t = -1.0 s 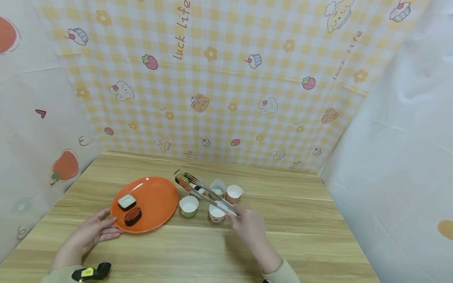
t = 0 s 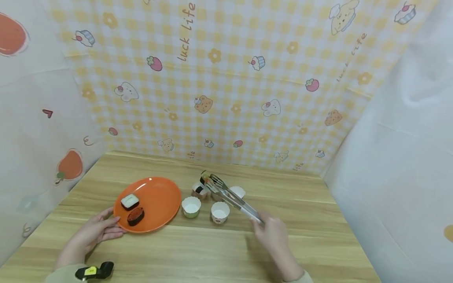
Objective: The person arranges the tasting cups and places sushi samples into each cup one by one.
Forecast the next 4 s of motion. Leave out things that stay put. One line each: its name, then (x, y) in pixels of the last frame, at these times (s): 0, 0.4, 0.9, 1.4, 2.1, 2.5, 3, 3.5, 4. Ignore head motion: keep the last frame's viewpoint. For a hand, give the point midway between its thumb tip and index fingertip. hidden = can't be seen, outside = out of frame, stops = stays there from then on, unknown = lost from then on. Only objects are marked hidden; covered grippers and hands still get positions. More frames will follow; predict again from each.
metal tongs with white grips: (233, 200) (240, 202) (249, 203) (256, 206) (263, 208) (264, 210) stops
sushi piece with yellow-green topping: (207, 178) (213, 178) (224, 179) (231, 181) (238, 183) (238, 186) (238, 186) (235, 194) (235, 194)
right hand: (252, 218) (258, 220) (268, 223) (274, 226) (282, 230) (282, 232) (282, 232) (282, 231) (277, 233)

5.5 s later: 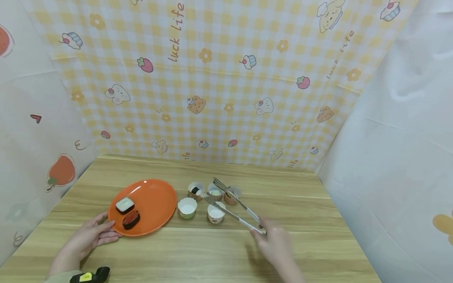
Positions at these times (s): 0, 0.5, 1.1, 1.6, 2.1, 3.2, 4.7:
metal tongs with white grips: (235, 209) (221, 210) (207, 212) (195, 212) (182, 215) (168, 224) (161, 227)
right hand: (252, 226) (238, 225) (224, 225) (214, 226) (203, 230) (189, 238) (179, 241)

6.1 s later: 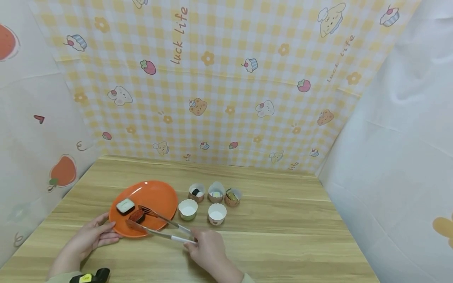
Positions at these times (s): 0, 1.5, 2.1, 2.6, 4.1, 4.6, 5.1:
metal tongs with white grips: (164, 226) (187, 216) (198, 216) (205, 215) (216, 216) stops
sushi piece with red roe topping: (137, 217) (158, 202) (169, 201) (176, 200) (189, 201) stops
right hand: (183, 242) (205, 234) (216, 235) (223, 233) (234, 233) stops

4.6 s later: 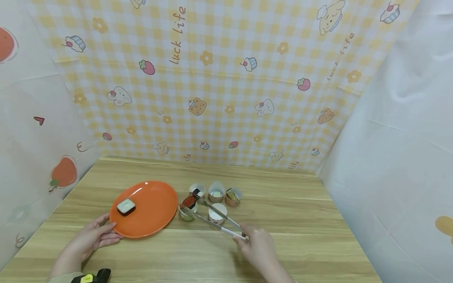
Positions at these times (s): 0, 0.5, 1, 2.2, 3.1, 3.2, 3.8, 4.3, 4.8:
metal tongs with white grips: (216, 216) (215, 217) (215, 217) (216, 217) (208, 209) (207, 208) (194, 206) (181, 209) (172, 213)
right hand: (233, 234) (233, 234) (233, 234) (233, 233) (226, 224) (225, 222) (212, 220) (200, 229) (191, 229)

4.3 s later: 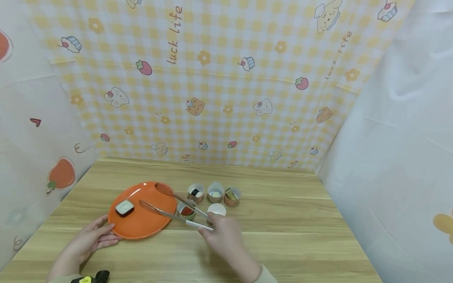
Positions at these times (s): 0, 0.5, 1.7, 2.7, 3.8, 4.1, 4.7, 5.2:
metal tongs with white grips: (180, 210) (170, 214) (156, 219) (152, 218) (150, 218) stops
right hand: (199, 229) (190, 230) (175, 234) (169, 232) (166, 234) (166, 233) (165, 235) (165, 237)

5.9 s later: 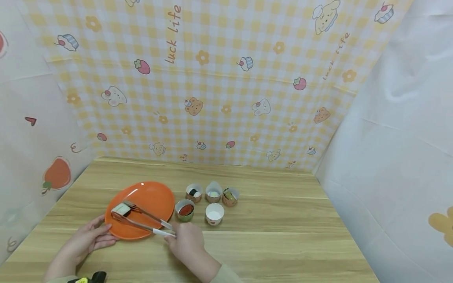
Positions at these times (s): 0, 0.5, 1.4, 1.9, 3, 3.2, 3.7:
metal tongs with white grips: (146, 221) (146, 221) (155, 219) (162, 217) (179, 213) (182, 212) (193, 209)
sushi piece with white topping: (121, 210) (121, 209) (126, 209) (133, 207) (151, 201) (154, 201) (164, 196)
right hand: (163, 237) (164, 238) (173, 236) (180, 235) (197, 229) (201, 228) (211, 224)

